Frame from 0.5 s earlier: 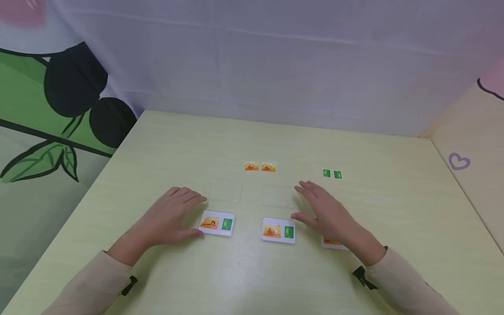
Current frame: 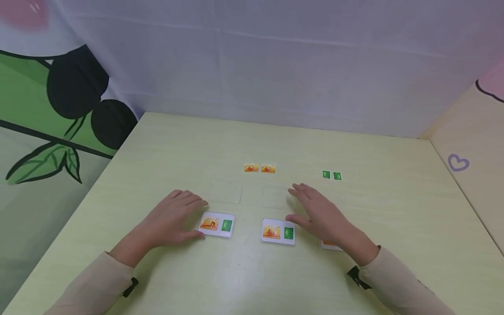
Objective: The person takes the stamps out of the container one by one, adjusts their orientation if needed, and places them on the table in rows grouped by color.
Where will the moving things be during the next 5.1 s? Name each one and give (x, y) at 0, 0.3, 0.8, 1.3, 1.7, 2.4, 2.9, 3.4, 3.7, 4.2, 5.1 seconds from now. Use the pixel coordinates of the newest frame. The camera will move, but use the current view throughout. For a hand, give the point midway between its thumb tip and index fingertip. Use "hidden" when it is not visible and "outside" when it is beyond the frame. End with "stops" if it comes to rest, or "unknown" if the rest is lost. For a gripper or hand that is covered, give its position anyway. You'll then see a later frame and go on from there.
right hand: (281, 204) (278, 204) (272, 205) (265, 206) (259, 208) (249, 206) (243, 209) (237, 209) (233, 210) (227, 212) (221, 211)

